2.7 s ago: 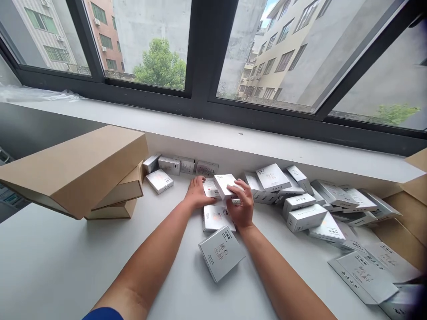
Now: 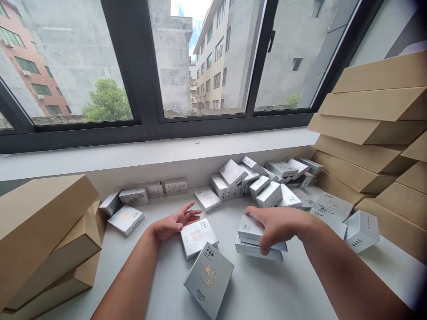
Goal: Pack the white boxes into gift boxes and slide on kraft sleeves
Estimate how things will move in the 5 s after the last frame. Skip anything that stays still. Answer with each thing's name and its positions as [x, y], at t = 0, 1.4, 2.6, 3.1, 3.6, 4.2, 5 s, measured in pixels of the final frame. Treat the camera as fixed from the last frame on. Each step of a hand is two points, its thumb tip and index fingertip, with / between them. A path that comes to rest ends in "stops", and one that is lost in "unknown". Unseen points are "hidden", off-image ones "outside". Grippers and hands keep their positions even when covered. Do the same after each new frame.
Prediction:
small white box: [257, 231] [253, 236] [262, 238] stops
small white box: [199, 237] [195, 252] [190, 253] [178, 245] [171, 243] [171, 243] hidden
small white box: [209, 279] [201, 237] [195, 237] [182, 228] [167, 227] stops
kraft gift box: [418, 148] [418, 148] [418, 148] [367, 255] outside outside [216, 311]
left hand: [181, 225]/[197, 201] [200, 257]/[203, 220] [195, 256]/[196, 217] [183, 245]/[182, 211] [200, 230]/[192, 198] [233, 256]/[220, 253] [214, 233]/[194, 239]
right hand: [260, 245]/[246, 221] [242, 241]/[240, 227] unknown

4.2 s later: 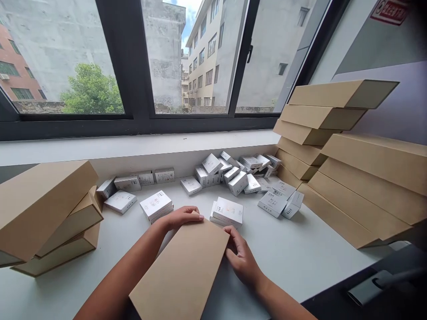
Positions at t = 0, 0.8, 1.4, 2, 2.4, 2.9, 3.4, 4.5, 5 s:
small white box: [228, 211] [228, 211] [233, 208] [338, 226] [238, 252] [244, 250] [252, 248] [243, 246] hidden
small white box: [222, 220] [222, 220] [229, 217] [308, 230] [232, 265] hidden hidden hidden hidden
small white box: [160, 214] hidden hidden hidden [154, 217] [217, 242] [237, 267] hidden hidden
small white box: [155, 204] [155, 204] [155, 204] [155, 204] [160, 204] [206, 234] [225, 257] [203, 252] hidden
kraft gift box: [183, 271] [190, 248] [204, 245] [223, 242] [223, 242] [223, 242] [223, 242] [219, 229] [222, 246]
left hand: [204, 218]/[196, 220] [192, 205]/[178, 212] unknown
right hand: [222, 251]/[221, 242] [244, 215]/[245, 205] [239, 227]/[232, 206] [319, 254]/[306, 199] [258, 275]/[237, 246] [217, 253]/[221, 260] [254, 215]/[238, 221] [226, 183]/[224, 187] [265, 281]/[254, 226]

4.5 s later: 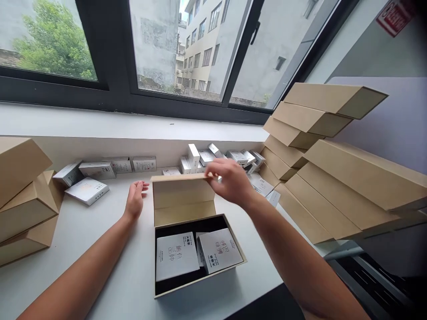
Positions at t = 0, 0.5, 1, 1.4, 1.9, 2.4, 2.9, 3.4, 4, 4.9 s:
kraft gift box: [195, 244] [197, 254] [162, 264] [97, 230] [93, 232] hidden hidden hidden hidden hidden
small white box: [68, 173] [68, 173] [68, 173] [68, 173] [68, 173] [68, 173] [68, 173] [71, 175] [66, 189] [119, 201]
left hand: [142, 181]/[147, 184] [145, 277]/[171, 228] unknown
right hand: [211, 181]/[208, 184] [234, 273]/[232, 222] [209, 221]/[196, 190] [165, 204]/[163, 182] [138, 218]/[146, 198] [137, 227]/[140, 197] [137, 230]/[133, 210] [137, 232]/[129, 216] [136, 232]/[129, 218] [132, 241]/[122, 224]

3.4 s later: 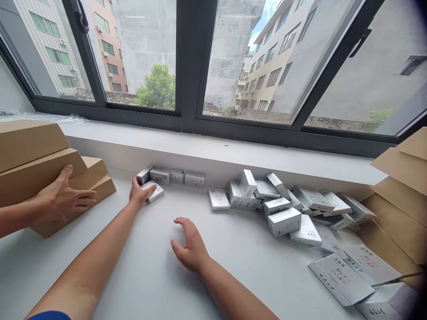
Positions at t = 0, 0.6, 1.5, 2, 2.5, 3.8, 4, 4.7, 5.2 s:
small white box: [154, 191] [154, 191] [154, 191] [162, 195] [177, 229] [179, 226] [180, 225] [183, 234] [183, 234]
small white box: [144, 175] [139, 184] [168, 206] [170, 205] [177, 211] [167, 215] [168, 214] [173, 220] [173, 220]
small white box: [159, 176] [159, 176] [159, 176] [159, 176] [159, 176] [175, 180] [177, 181] [215, 191] [212, 196]
small white box: [176, 176] [176, 176] [176, 176] [176, 176] [176, 176] [176, 176] [176, 176] [239, 178] [247, 192]
left hand: [155, 185]/[140, 177] [128, 183]/[125, 183] [173, 217]/[166, 190] [164, 197]/[157, 186] [173, 203]/[172, 203] unknown
right hand: [176, 244]/[173, 224] [175, 243]/[172, 226] [170, 250]/[167, 229] [171, 248]/[172, 223] [180, 237]/[186, 225] [176, 240]/[179, 212] [176, 236]/[180, 211] [249, 187]/[249, 187] [273, 200]/[270, 198]

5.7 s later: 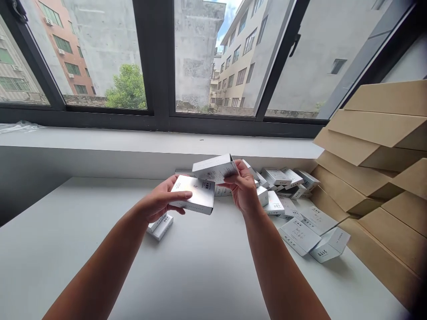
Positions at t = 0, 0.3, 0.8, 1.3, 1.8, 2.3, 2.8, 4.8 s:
small white box: [163, 229] [163, 229] [163, 229] [163, 229] [163, 229] [163, 229] [171, 252] [138, 232]
small white box: [155, 225] [155, 225] [155, 225] [155, 225] [155, 225] [155, 225] [174, 220] [145, 215]
small white box: [193, 194] [172, 170] [186, 172] [202, 172] [204, 189] [214, 198] [209, 224] [214, 228]
small white box: [215, 169] [222, 164] [202, 175] [227, 182] [224, 186] [221, 194] [212, 214] [216, 216]
left hand: [191, 190]/[190, 181] [173, 171]/[154, 174] [196, 184]/[176, 161] [215, 235]/[223, 195] [227, 265]/[200, 177] [177, 223]/[172, 195] [182, 236]/[178, 203] [145, 221]/[143, 212]
right hand: [225, 177]/[230, 170] [217, 176]/[232, 172] [198, 191]/[207, 179] [244, 177]/[216, 159] [217, 194]/[203, 179] [220, 213]/[215, 182] [216, 232]/[210, 207] unknown

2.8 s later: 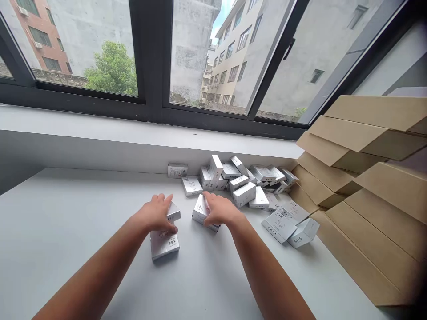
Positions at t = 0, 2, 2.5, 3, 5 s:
kraft gift box: [394, 188] [394, 188] outside hidden [155, 252]
small white box: [165, 245] [131, 226] [127, 223] [108, 220] [107, 223]
small white box: [169, 214] [136, 210] [130, 210] [105, 211] [96, 209]
small white box: [202, 218] [213, 225] stops
small white box: [206, 208] [213, 212] stops
left hand: [176, 230]/[171, 197] [137, 216]/[134, 206] [127, 217]/[131, 201] [97, 218]/[112, 196] [126, 234]/[122, 243]

